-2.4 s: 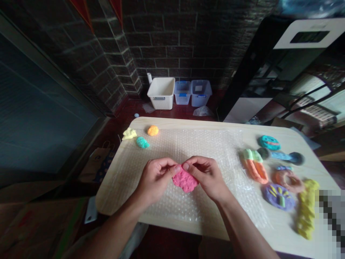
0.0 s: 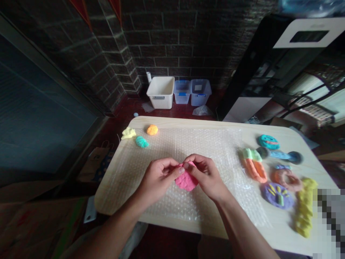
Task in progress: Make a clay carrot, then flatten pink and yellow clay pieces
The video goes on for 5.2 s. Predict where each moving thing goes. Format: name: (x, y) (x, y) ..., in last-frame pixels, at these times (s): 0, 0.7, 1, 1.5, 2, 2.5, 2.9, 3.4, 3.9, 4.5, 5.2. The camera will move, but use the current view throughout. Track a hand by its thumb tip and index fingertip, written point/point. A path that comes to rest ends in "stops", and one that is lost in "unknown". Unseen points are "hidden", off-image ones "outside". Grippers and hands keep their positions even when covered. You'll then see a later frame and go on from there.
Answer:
flat pink clay disc: (187, 178) (181, 175) (179, 175) (181, 172) (181, 174) (177, 175) (180, 170) (179, 162) (154, 168) (128, 179) (166, 186)
left hand: (187, 169)/(184, 172) (182, 163)/(180, 169) (179, 161)/(177, 167) (184, 165)/(182, 167) (182, 163)/(179, 169) (179, 162)/(176, 168) (181, 161)/(180, 165) (180, 162)/(178, 161) (173, 157)/(175, 153) (175, 162)/(178, 161) (159, 149)/(161, 153)
right hand: (183, 163)/(185, 169) (179, 169)/(182, 171) (178, 173)/(180, 170) (180, 170)/(182, 171) (180, 170)/(185, 175) (184, 161)/(185, 175) (181, 165)/(183, 172) (180, 168)/(181, 170) (192, 160)/(187, 146) (175, 162)/(176, 164) (186, 167)/(191, 163)

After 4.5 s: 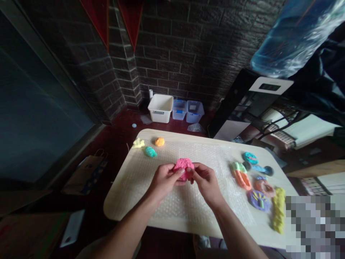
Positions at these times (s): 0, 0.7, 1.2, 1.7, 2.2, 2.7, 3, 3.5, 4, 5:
flat pink clay disc: (184, 168) (192, 178) (193, 181) stops
second pink clay lump: hidden (172, 177) (174, 173) (186, 171) (188, 170) (189, 169) (191, 170) (187, 171) (189, 167) (182, 170)
left hand: (188, 168)/(187, 168) (172, 158)/(172, 162) (173, 176)/(175, 174) (186, 170)/(188, 171) (189, 169)/(188, 170) (191, 171)/(191, 169) (192, 169)/(190, 168) (186, 173)/(190, 172) (191, 169)/(190, 168) (188, 167)/(185, 174)
right hand: (188, 168)/(187, 170) (193, 174)/(195, 171) (205, 163)/(203, 162) (189, 176)/(188, 165) (185, 176)/(185, 168) (191, 171)/(187, 168) (190, 175)/(190, 169) (188, 176)/(186, 175) (190, 173)/(189, 171) (192, 173)/(189, 167)

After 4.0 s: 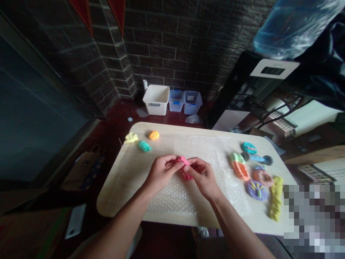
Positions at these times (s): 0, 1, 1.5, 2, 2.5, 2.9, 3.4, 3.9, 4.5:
second pink clay lump: (183, 161) (177, 165) (183, 171) (180, 170) (182, 172) (181, 174) (178, 167) (187, 163) (200, 176)
left hand: (185, 163)/(185, 162) (182, 162)/(180, 168) (184, 169)/(184, 176) (180, 163)/(183, 167) (183, 164)/(183, 171) (181, 163)/(181, 171) (179, 157)/(179, 164) (188, 158)/(186, 162) (202, 174)/(191, 182)
right hand: (184, 167)/(184, 165) (186, 168)/(184, 161) (185, 167)/(184, 169) (179, 172)/(181, 169) (185, 165)/(184, 167) (183, 164)/(183, 168) (181, 169)/(181, 169) (183, 170)/(184, 172) (197, 176)/(193, 188)

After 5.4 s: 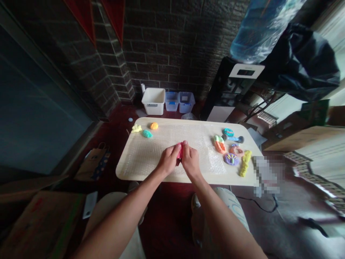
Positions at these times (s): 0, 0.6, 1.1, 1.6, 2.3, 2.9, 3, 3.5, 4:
second pink clay lump: (180, 152) (177, 153) (175, 153) (177, 153) (177, 147) (179, 145) (179, 143) (170, 142) (179, 139)
left hand: (179, 143)/(181, 156) (172, 141)/(174, 153) (172, 142)/(174, 154) (174, 141)/(175, 153) (175, 138)/(176, 153) (176, 137)/(178, 148) (171, 136)/(178, 143) (161, 130)/(175, 131) (179, 140)/(179, 142)
right hand: (184, 141)/(180, 156) (175, 140)/(174, 155) (179, 140)/(177, 156) (180, 141)/(178, 155) (182, 136)/(180, 151) (183, 136)/(182, 148) (180, 139)/(180, 145) (174, 141)/(175, 137) (181, 136)/(179, 143)

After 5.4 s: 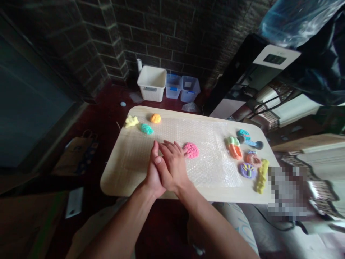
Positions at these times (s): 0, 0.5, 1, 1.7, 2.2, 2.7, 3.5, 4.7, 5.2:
second pink clay lump: hidden hidden hidden (175, 151) (187, 146) (185, 152) (183, 156) (185, 154) (185, 153)
left hand: (158, 140)/(179, 144) (182, 145)/(198, 151) (185, 144)/(197, 145) (160, 129)/(183, 136) (188, 146)/(188, 145) (184, 144)/(186, 143) (184, 147)/(184, 149) (185, 147)/(184, 149) (185, 146)/(185, 146)
right hand: (155, 158)/(153, 144) (173, 163)/(179, 170) (181, 162)/(183, 170) (177, 153)/(180, 149) (189, 143)/(187, 152) (189, 144)/(188, 154) (186, 147)/(185, 153) (186, 146)/(185, 151) (186, 146)/(186, 149)

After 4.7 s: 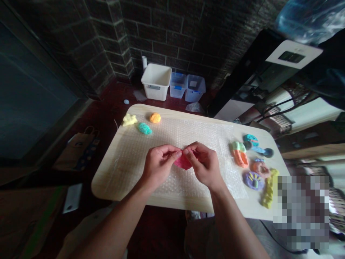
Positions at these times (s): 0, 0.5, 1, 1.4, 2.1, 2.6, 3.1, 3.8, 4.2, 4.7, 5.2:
left hand: (183, 151)/(183, 154) (184, 151)/(184, 150) (185, 153)/(184, 151) (182, 152)/(182, 156) (181, 150)/(180, 150) (183, 153)/(182, 155) (183, 152)/(182, 155) (183, 153)/(182, 154) (183, 154)/(184, 157) (182, 151)/(179, 146) (182, 151)/(180, 155)

